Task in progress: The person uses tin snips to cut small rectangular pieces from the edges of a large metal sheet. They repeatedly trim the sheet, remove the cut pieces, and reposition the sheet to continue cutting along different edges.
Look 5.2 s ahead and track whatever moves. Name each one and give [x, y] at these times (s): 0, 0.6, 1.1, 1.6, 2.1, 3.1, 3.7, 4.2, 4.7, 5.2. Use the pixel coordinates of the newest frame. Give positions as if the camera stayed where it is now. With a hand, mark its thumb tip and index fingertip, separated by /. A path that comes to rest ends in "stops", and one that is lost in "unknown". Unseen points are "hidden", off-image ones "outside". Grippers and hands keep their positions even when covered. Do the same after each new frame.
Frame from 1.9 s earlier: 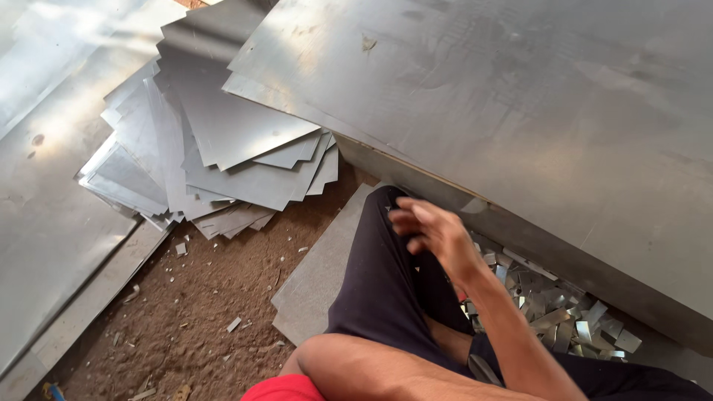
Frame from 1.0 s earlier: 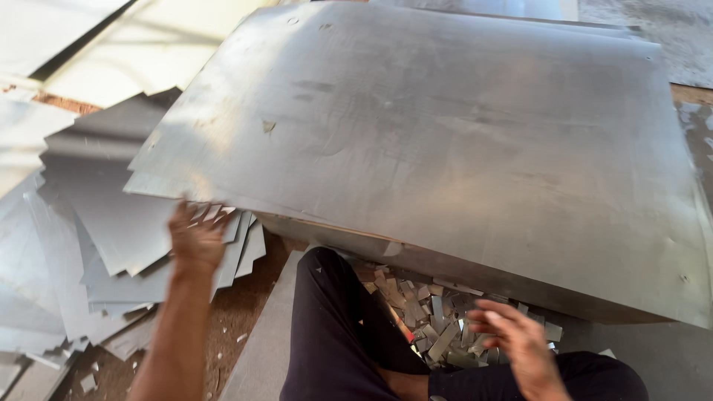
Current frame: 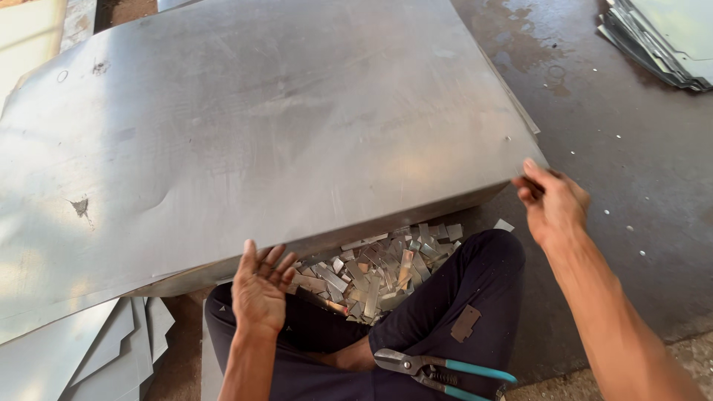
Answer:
large metal sheet: [267, 139] [321, 173] [340, 183] [352, 188] [379, 202] [395, 210] [394, 215] [368, 196] [323, 203] [340, 243]
tin snips with teal handles: [429, 371] [429, 371] [429, 371] [429, 371] [429, 371] [429, 371] [429, 371] [429, 371] [429, 371] [480, 342]
small brown notched template: [465, 323] [465, 323] [465, 323] [521, 306] [573, 291] [573, 301] [538, 319] [515, 332] [529, 301] [529, 301]
left hand: [249, 245]/[271, 246] [309, 268]/[313, 285] [295, 254]/[299, 268] [447, 284]/[452, 242] [433, 263]/[493, 243] [437, 257]/[493, 240] [448, 262]/[501, 239] [472, 330]/[491, 290] [454, 281]/[454, 274] [363, 320]/[356, 311]
right hand: [528, 167]/[535, 169] [506, 307]/[501, 298] [559, 249]/[556, 259] [486, 345]/[479, 328] [568, 307]/[578, 297] [562, 306]/[566, 297] [511, 274]/[510, 277] [503, 341]/[511, 330] [492, 380]/[491, 365] outside/[545, 383]

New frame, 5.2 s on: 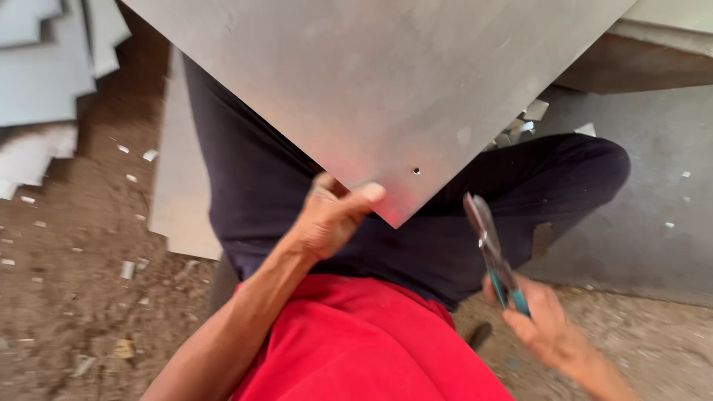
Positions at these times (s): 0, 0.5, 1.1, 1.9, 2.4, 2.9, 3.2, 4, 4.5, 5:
large metal sheet: [384, 72] [337, 85] [346, 84] [465, 53] [453, 59] [444, 64] [441, 65] [393, 43] [419, 12] outside
tin snips with teal handles: [494, 256] [450, 180] [475, 229] [520, 214] [504, 198] [491, 203] [502, 193] [498, 237] [534, 243] [477, 165]
left hand: [371, 183]/[364, 170] [382, 181]/[374, 185] [349, 147]/[347, 171] [520, 133]/[514, 141] [506, 137]/[503, 141] [486, 160]/[483, 163] [473, 170]/[475, 175] [493, 143]/[487, 132] [486, 150]/[481, 130] [517, 112]/[506, 117]
right hand: [506, 313]/[496, 294] [519, 252]/[503, 229] [488, 297]/[485, 307] [456, 290]/[449, 239] [448, 274]/[444, 226] [434, 264]/[427, 245] [439, 242]/[432, 220] [449, 303]/[439, 291] [462, 291]/[456, 274] [411, 209]/[414, 183]

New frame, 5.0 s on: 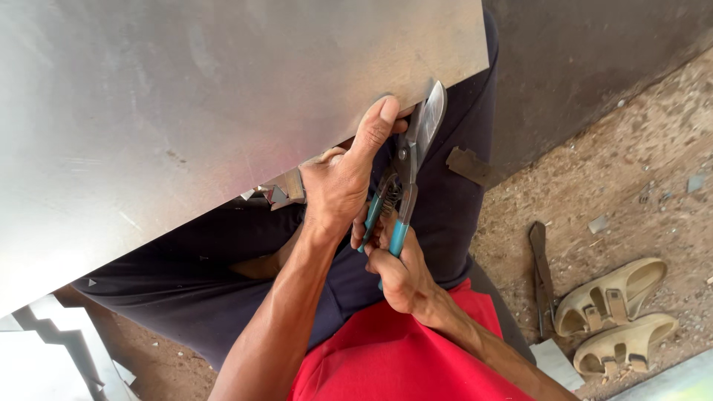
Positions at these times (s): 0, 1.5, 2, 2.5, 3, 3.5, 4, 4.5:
large metal sheet: [212, 95] [238, 138] [239, 136] [245, 139] [204, 121] [213, 114] [196, 124] [209, 118]
tin snips with teal handles: [401, 173] [431, 151] [430, 141] [428, 172] [424, 189] [421, 170] [429, 164] [400, 183]
thin small metal strip: hidden hidden hidden [301, 201] [330, 222] stops
left hand: [387, 115]/[389, 108] [301, 207]/[281, 185] [305, 206]/[287, 186] [312, 212]/[293, 193] [353, 137]/[363, 128] [362, 120]/[366, 104] [325, 126]/[333, 114] [341, 114]/[348, 105]
right hand: [374, 260]/[360, 232] [496, 189]/[457, 157] [490, 170]/[494, 159] [487, 212]/[473, 194] [425, 269]/[401, 239] [412, 245]/[401, 234] [459, 238]/[448, 218] [389, 281]/[370, 241]

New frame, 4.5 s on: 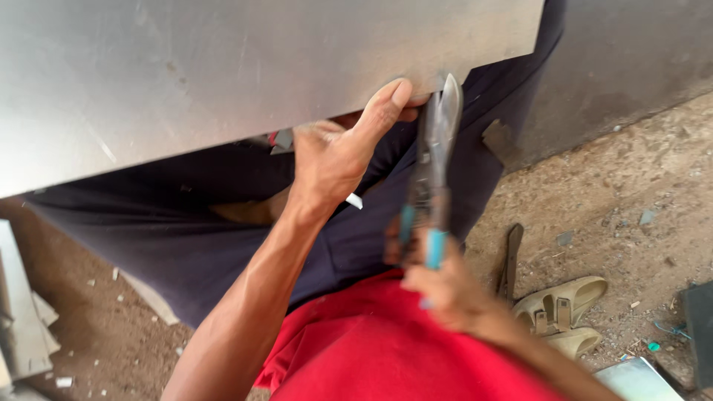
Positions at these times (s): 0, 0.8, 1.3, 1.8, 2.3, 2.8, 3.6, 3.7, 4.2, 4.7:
large metal sheet: [245, 67] [244, 61] [228, 61] [221, 68] [229, 78] [249, 72] [253, 76] [227, 81] [172, 95] [117, 116]
tin snips with teal handles: [432, 178] [473, 160] [413, 171] [475, 174] [479, 218] [464, 229] [442, 155] [420, 178] [401, 191] [412, 248]
left hand: [402, 94]/[402, 86] [382, 90]/[389, 83] [389, 91]/[386, 76] [417, 89]/[411, 91] [462, 138]/[440, 113] [263, 140]/[283, 129] [321, 107]/[335, 94] [349, 98]/[354, 83] [377, 97]/[379, 79] [380, 147]/[359, 100]
right hand: [408, 278]/[388, 234] [502, 235]/[484, 210] [388, 274]/[373, 234] [483, 212]/[490, 218] [471, 262]/[465, 255] [485, 261]/[466, 247] [498, 198]/[490, 190] [444, 245]/[418, 210] [363, 230]/[369, 225] [442, 273]/[421, 254]

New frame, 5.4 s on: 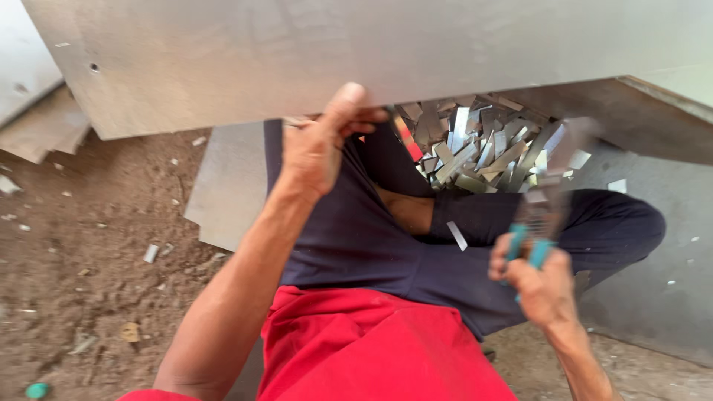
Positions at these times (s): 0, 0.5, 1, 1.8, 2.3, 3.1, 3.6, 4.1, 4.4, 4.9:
large metal sheet: [356, 45] [310, 57] [326, 63] [404, 58] [392, 65] [432, 68] [451, 97] [453, 56] [512, 53] [524, 67]
tin snips with teal handles: [541, 212] [423, 159] [451, 157] [517, 184] [522, 302] [511, 317] stops
small brown notched template: [638, 309] [638, 309] [638, 309] [638, 309] [638, 309] [638, 309] [638, 309] [638, 309] [638, 309] [651, 292]
left hand: [350, 97]/[360, 97] [314, 86]/[333, 90] [328, 89]/[346, 89] [517, 113]/[511, 105] [550, 115]/[537, 107] [500, 195]/[502, 141] [300, 155]/[293, 164] [416, 191]/[395, 214] [537, 179]/[520, 209] [523, 198]/[501, 229]
right hand: [512, 265]/[498, 257] [453, 225]/[436, 204] [490, 206]/[487, 204] [483, 222]/[494, 220] [542, 349]/[561, 330] [543, 196]/[544, 182] [576, 150]/[568, 158] outside/[712, 201] [608, 291]/[626, 293] [609, 293]/[637, 295]

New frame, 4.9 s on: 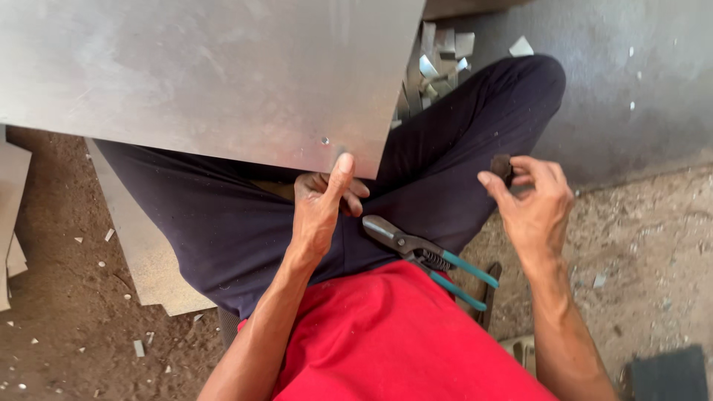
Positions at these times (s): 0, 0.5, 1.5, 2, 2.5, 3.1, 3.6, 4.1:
large metal sheet: [223, 67] [189, 97] [158, 82] [167, 83] [254, 52] [336, 51] [331, 61] [132, 117]
tin snips with teal handles: [423, 255] [423, 255] [423, 255] [423, 255] [424, 256] [454, 186] [447, 189] [363, 199]
small brown notched template: [501, 169] [400, 102] [424, 88] [437, 137] [447, 172] stops
left hand: [344, 162]/[359, 193] [329, 151]/[346, 164] [337, 144]/[350, 165] [342, 146]/[351, 155] [365, 125]/[371, 131] [437, 106]/[439, 110] [438, 100]/[443, 102] [102, 179]/[115, 179]
right hand: [489, 183]/[514, 167] [410, 107]/[410, 97] [450, 104]/[431, 99] [359, 244]/[339, 245] [461, 280]/[463, 270] [454, 250]/[430, 223] [446, 248]/[430, 241] [405, 242]/[376, 226]

